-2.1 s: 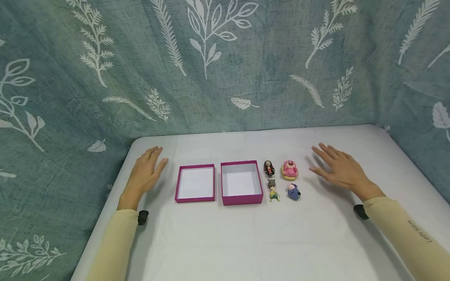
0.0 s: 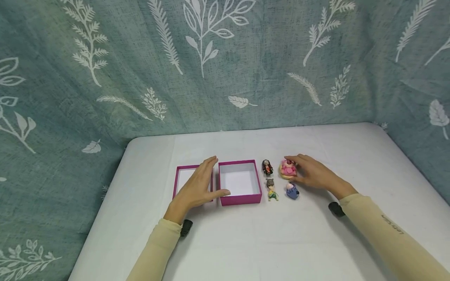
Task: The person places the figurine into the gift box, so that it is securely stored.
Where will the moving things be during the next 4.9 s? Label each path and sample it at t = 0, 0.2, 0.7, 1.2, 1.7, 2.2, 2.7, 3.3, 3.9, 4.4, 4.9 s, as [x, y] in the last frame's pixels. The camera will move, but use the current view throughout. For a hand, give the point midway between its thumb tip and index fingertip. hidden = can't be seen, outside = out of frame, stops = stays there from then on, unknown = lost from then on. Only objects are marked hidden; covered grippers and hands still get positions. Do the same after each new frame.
pink bear figurine: [288, 169] [288, 169] [288, 169] [288, 168] [288, 168] [289, 167] [289, 167] [287, 159] [270, 158] [255, 167] [248, 174]
right hand: [291, 168] [291, 168] [291, 168] [291, 168] [291, 168] [291, 167] [291, 167] [289, 160] [273, 159] [258, 168] [252, 173]

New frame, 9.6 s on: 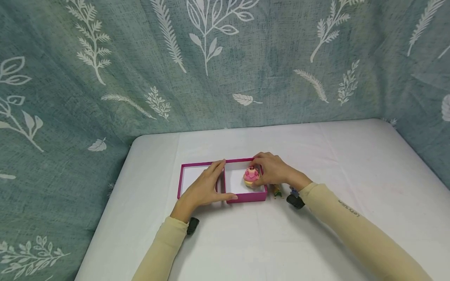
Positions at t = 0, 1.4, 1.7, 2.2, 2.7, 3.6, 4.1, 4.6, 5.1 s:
right hand: [255, 175] [255, 176] [254, 176] [254, 176] [258, 173] [297, 178] [296, 185] [296, 188] [295, 190]

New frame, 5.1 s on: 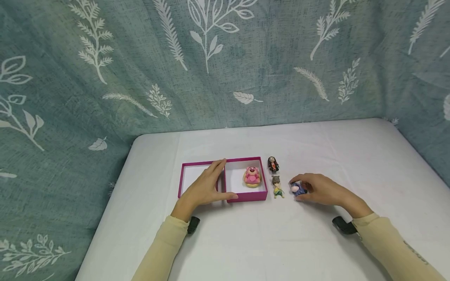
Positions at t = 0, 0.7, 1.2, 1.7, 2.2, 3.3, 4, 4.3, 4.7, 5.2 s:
blue donkey figurine: [299, 189] [299, 179] [293, 174] [276, 169] [255, 172] [250, 181] [251, 183] stops
right hand: [295, 188] [297, 179] [292, 174] [278, 169] [257, 172] [251, 182] [253, 184] stops

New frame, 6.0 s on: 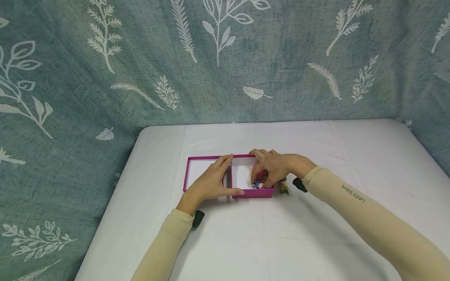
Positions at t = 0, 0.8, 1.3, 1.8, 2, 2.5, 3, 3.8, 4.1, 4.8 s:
right hand: [261, 185] [262, 183] [278, 174] [284, 165] [287, 159] stops

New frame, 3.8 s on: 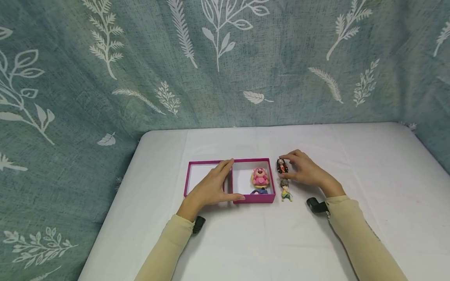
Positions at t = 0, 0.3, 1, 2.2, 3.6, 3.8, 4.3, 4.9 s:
black-haired girl figurine: [282, 166] [283, 166] [284, 163] [254, 169] [241, 174] [240, 175] stops
right hand: [283, 166] [284, 166] [285, 163] [256, 169] [243, 175] [242, 176] stops

